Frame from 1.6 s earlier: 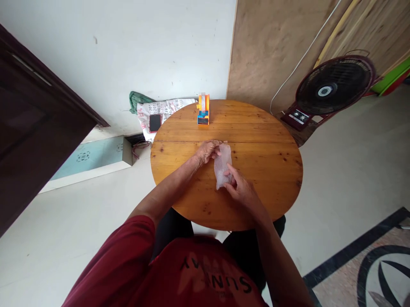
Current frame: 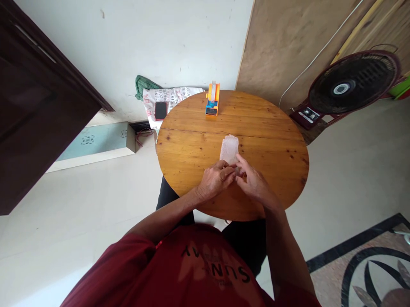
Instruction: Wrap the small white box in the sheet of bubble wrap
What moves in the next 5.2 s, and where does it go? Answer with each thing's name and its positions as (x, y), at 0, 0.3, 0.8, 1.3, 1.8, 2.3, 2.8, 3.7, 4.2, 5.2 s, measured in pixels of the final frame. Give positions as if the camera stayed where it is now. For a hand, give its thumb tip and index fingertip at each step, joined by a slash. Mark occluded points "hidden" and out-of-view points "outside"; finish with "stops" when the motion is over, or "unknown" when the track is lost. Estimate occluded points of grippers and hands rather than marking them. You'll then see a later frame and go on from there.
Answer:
sheet of bubble wrap: (229, 153) (229, 153) (230, 155) (230, 154) (230, 156) (231, 154) (232, 157) (232, 168) (231, 169) (230, 176)
left hand: (234, 174)/(233, 175) (236, 171)/(234, 173) (234, 172)/(231, 176) (234, 172)/(232, 175) (234, 172)/(232, 175) (233, 171)/(232, 174) (231, 171)/(231, 172) (232, 174)/(233, 171) (231, 175)/(229, 169) (221, 183)/(228, 176)
right hand: (237, 176)/(234, 154) (240, 170)/(233, 152) (233, 154)/(237, 152) (231, 152)/(234, 151) (229, 146)/(229, 146) (231, 145)/(232, 146) (234, 152)/(237, 153) (234, 169)/(233, 169) (234, 170)/(231, 169) (238, 185)/(228, 176)

